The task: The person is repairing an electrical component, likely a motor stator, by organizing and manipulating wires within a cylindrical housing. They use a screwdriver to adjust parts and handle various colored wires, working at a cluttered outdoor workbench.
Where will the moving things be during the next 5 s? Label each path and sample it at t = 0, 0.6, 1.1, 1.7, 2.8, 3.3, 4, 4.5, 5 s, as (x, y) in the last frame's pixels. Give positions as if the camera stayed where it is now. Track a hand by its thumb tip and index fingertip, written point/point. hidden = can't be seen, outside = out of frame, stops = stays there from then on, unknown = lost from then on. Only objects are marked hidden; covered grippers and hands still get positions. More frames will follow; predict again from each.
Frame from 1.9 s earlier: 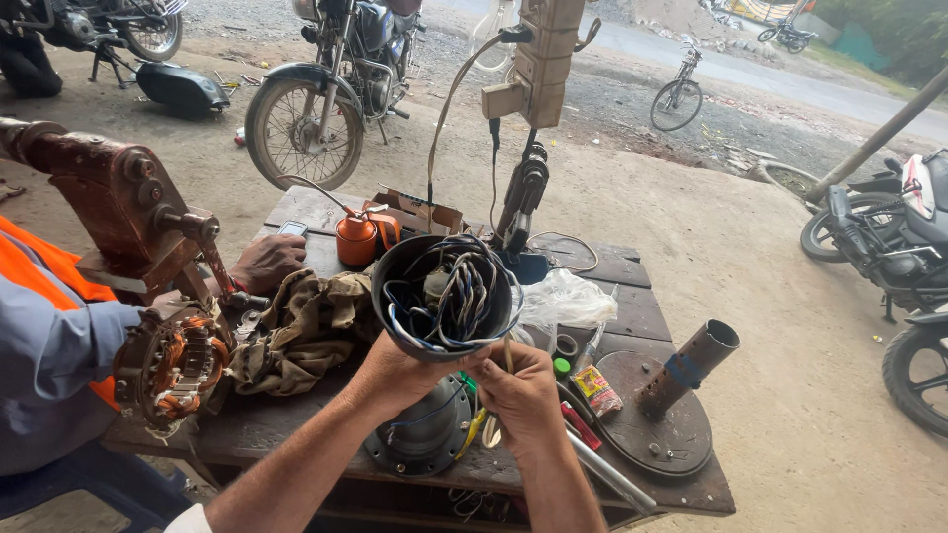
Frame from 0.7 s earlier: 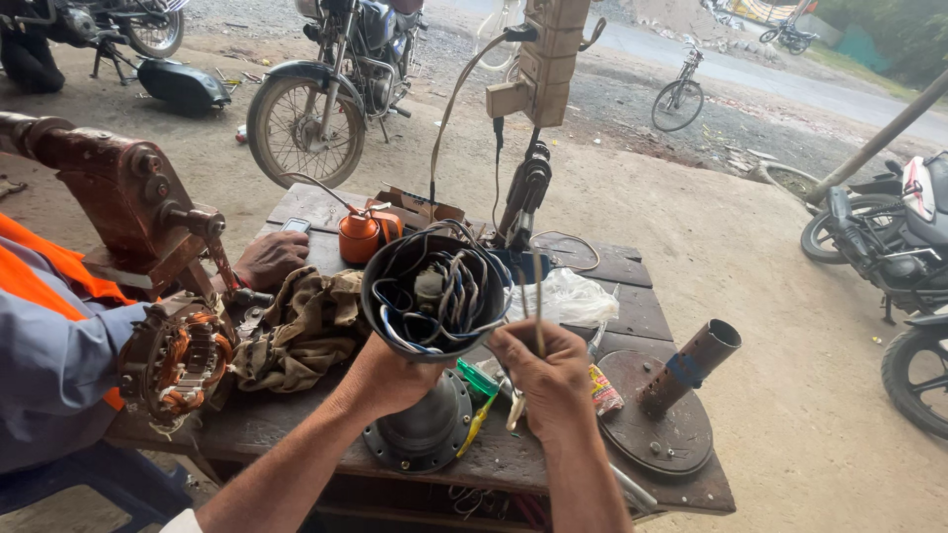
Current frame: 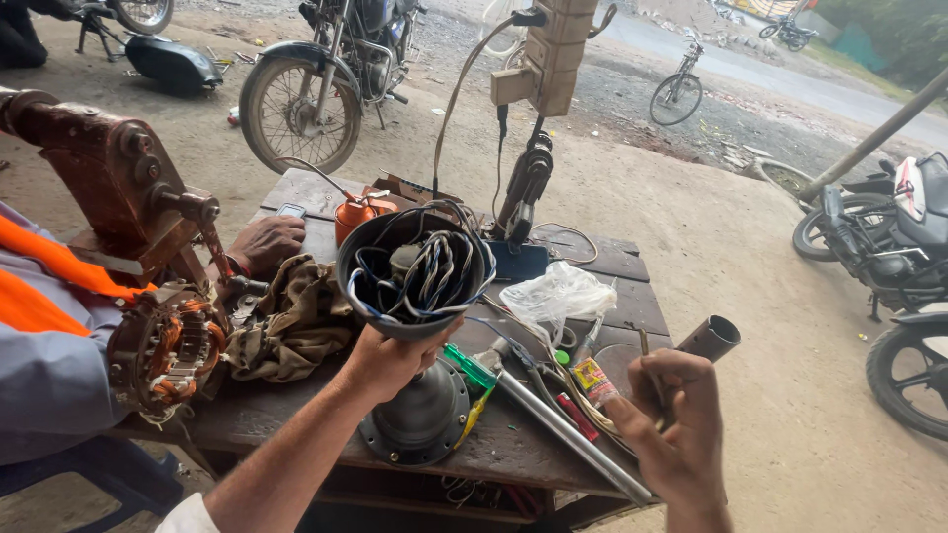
grey ceiling fan motor with rod and wire-filled canopy: (413, 311) (374, 368) (324, 412) (348, 386) (364, 396) (369, 393) (377, 379) (380, 367) (378, 366)
cream twin-wire power lead: (652, 382) (622, 477) (564, 477) (567, 474) (626, 398) (627, 394) (626, 384) (632, 381) (632, 379)
left hand: (457, 323)/(446, 333) (409, 383)/(419, 371) (363, 432)/(376, 425) (395, 416)/(392, 439) (407, 430)/(405, 454) (406, 426)/(409, 449) (413, 408)/(421, 421) (418, 394)/(423, 411) (420, 395)/(413, 422)
right hand: (614, 402)/(652, 362) (614, 457)/(640, 411) (560, 457)/(570, 432) (587, 480)/(575, 436) (558, 509)/(528, 455) (562, 496)/(531, 454) (562, 476)/(532, 442) (569, 469)/(536, 432) (571, 462)/(538, 424)

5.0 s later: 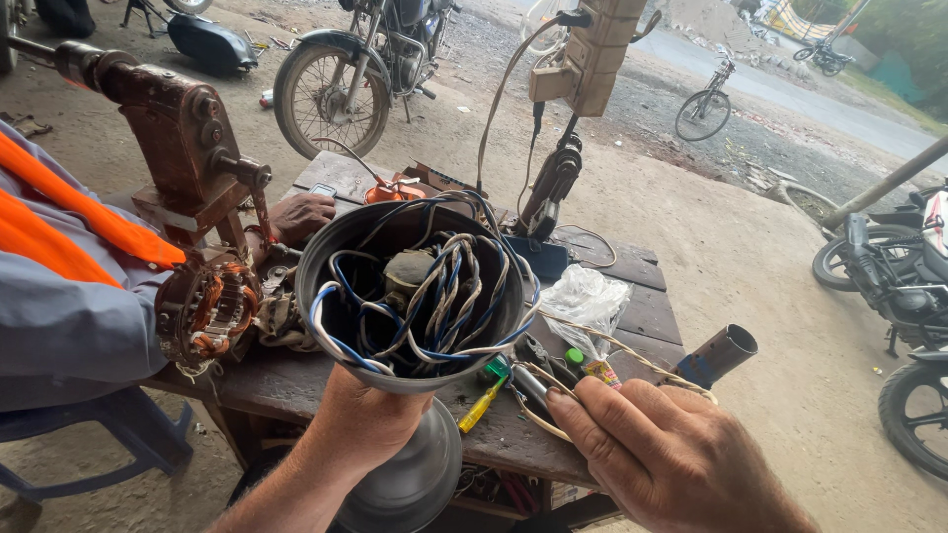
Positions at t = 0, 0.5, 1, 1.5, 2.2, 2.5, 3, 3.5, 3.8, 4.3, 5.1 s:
grey ceiling fan motor with rod and wire-filled canopy: (409, 333) (413, 333) (417, 334) (415, 336) (426, 328) (443, 310) (470, 289) (485, 279) (488, 276) stops
cream twin-wire power lead: (652, 364) (654, 367) (659, 369) (654, 375) (653, 369) (645, 360) (645, 347) (638, 346) (643, 341) (632, 338) (619, 337)
left hand: (445, 365)/(437, 389) (451, 366)/(446, 385) (455, 366)/(449, 386) (454, 366)/(454, 381) (464, 352)/(467, 358) (487, 331)/(490, 337) (520, 314)/(523, 305) (534, 304)/(534, 295) (538, 301)/(535, 297) (535, 298)/(526, 299) (538, 295)/(525, 300)
right hand: (586, 438)/(559, 397) (589, 435)/(562, 399) (597, 441)/(567, 400) (592, 442)/(563, 404) (594, 435)/(563, 394) (603, 429)/(576, 384) (619, 423)/(605, 374) (633, 424)/(620, 368) (635, 421)/(625, 362) (635, 418)/(623, 360) (635, 412)/(615, 356)

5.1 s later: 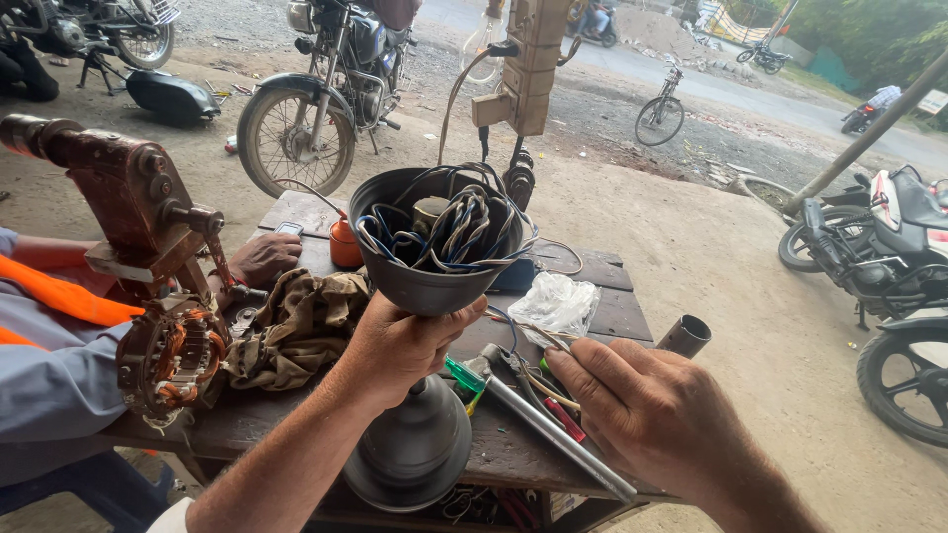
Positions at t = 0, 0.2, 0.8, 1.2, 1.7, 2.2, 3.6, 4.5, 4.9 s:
grey ceiling fan motor with rod and wire-filled canopy: (431, 290) (432, 289) (455, 279) (455, 277) (453, 278) (460, 284) (463, 290) (470, 294) (468, 297)
cream twin-wire power lead: (557, 339) (557, 340) (555, 339) (559, 332) (570, 348) (566, 340) (569, 331) (571, 335) (567, 364)
left hand: (479, 307)/(468, 313) (481, 305)/(470, 313) (497, 301)/(494, 299) (496, 302)/(491, 300) (493, 305)/(485, 307) (498, 307)/(496, 302) (503, 316)/(500, 316) (505, 318)/(503, 321) (501, 326)/(501, 322)
right hand: (581, 409)/(553, 357) (579, 406)/(555, 357) (593, 409)/(565, 357) (592, 402)/(566, 348) (594, 412)/(575, 366) (597, 406)/(569, 355) (592, 394)/(569, 346) (592, 385)/(580, 346) (595, 385)/(580, 349)

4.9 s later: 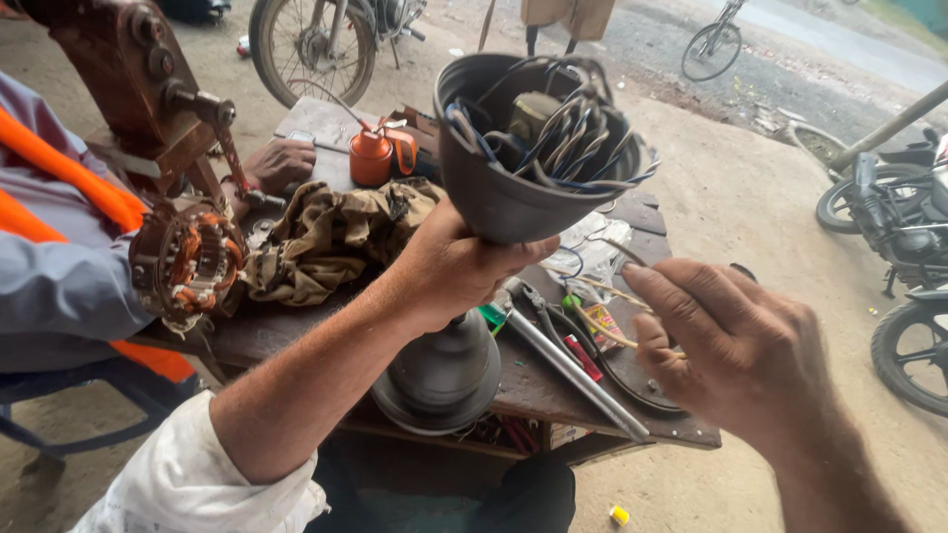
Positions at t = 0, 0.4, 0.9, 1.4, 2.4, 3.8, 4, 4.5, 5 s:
grey ceiling fan motor with rod and wire-filled canopy: (512, 209) (504, 206) (503, 207) (511, 212) (512, 220) (514, 221) (514, 221) (484, 202) (402, 203)
cream twin-wire power lead: (619, 293) (630, 248) (628, 246) (624, 298) (616, 290) (616, 285) (615, 284) (692, 350) (632, 392)
left hand: (549, 244)/(547, 241) (548, 237)/(544, 240) (547, 242)/(541, 242) (545, 246)/(539, 248) (543, 254)/(549, 237) (547, 253)/(551, 241) (546, 255)/(551, 239) (525, 238)/(516, 244) (468, 231)/(466, 230)
right hand: (647, 317)/(639, 277) (639, 319)/(639, 267) (637, 320)/(634, 266) (642, 313)/(634, 272) (634, 305)/(624, 265) (629, 319)/(627, 263) (628, 320)/(627, 263) (660, 314)/(682, 267) (617, 368)/(648, 343)

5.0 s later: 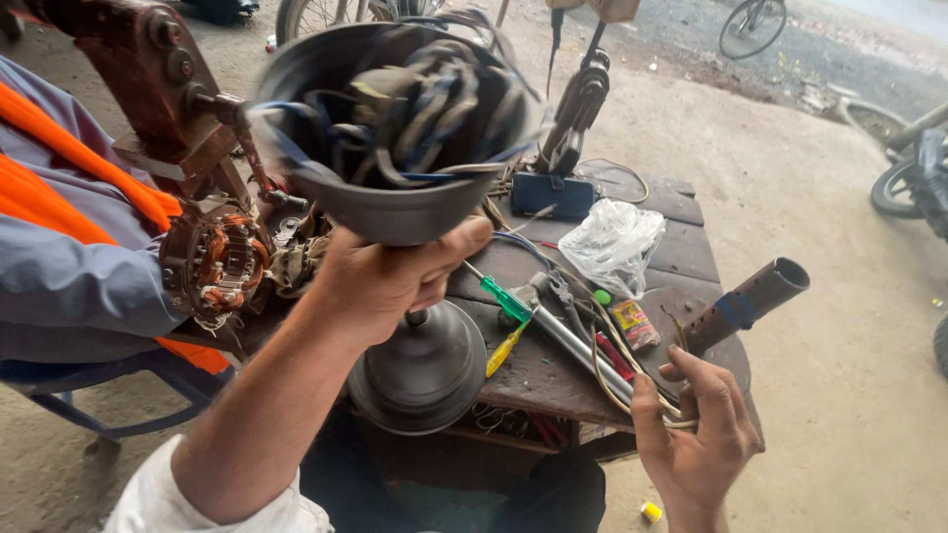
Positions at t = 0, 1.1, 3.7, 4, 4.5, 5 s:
grey ceiling fan motor with rod and wire-filled canopy: (403, 207) (303, 228) (462, 374) (491, 401) (471, 362) (306, 226)
cream twin-wire power lead: (659, 403) (623, 369) (620, 330) (633, 294) (609, 304) (555, 311)
left hand: (474, 236)/(472, 234) (446, 233)/(444, 235) (160, 79)/(242, 233) (164, 69)/(251, 233) (309, 174)/(339, 256) (415, 226)/(410, 228)
right hand: (643, 376)/(677, 350) (596, 395)/(611, 377) (625, 319)/(664, 285) (616, 312)/(642, 272) (597, 323)/(612, 290) (529, 333)/(555, 301)

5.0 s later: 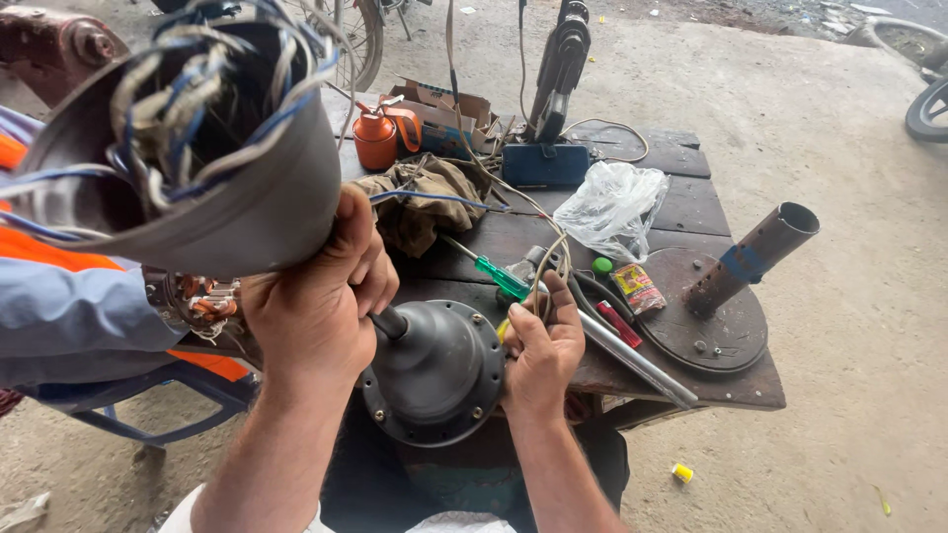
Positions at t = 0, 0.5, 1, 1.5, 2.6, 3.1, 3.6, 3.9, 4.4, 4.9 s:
grey ceiling fan motor with rod and wire-filled canopy: (244, 222) (339, 247) (421, 197) (406, 220) (452, 224) (449, 217) (462, 219) (456, 221) (434, 216) (440, 220)
cream twin-wire power lead: (545, 281) (569, 357) (545, 353) (518, 342) (494, 335) (488, 287) (490, 302) (507, 297) (511, 300) (521, 312)
left hand: (360, 210)/(359, 213) (403, 233)/(395, 236) (455, 214)/(444, 199) (390, 304)/(357, 215) (411, 358)/(343, 262) (418, 358)/(374, 254) (419, 351)/(385, 265) (419, 349)/(380, 261) (431, 344)/(384, 251) (421, 349)/(368, 248)
right hand: (519, 307)/(545, 271) (600, 329)/(636, 279) (589, 321)/(618, 267) (569, 305)/(590, 254) (536, 294)/(551, 248) (487, 285)/(515, 240) (498, 293)/(525, 246) (509, 298)/(537, 252) (521, 301)/(548, 257) (565, 298)/(559, 275)

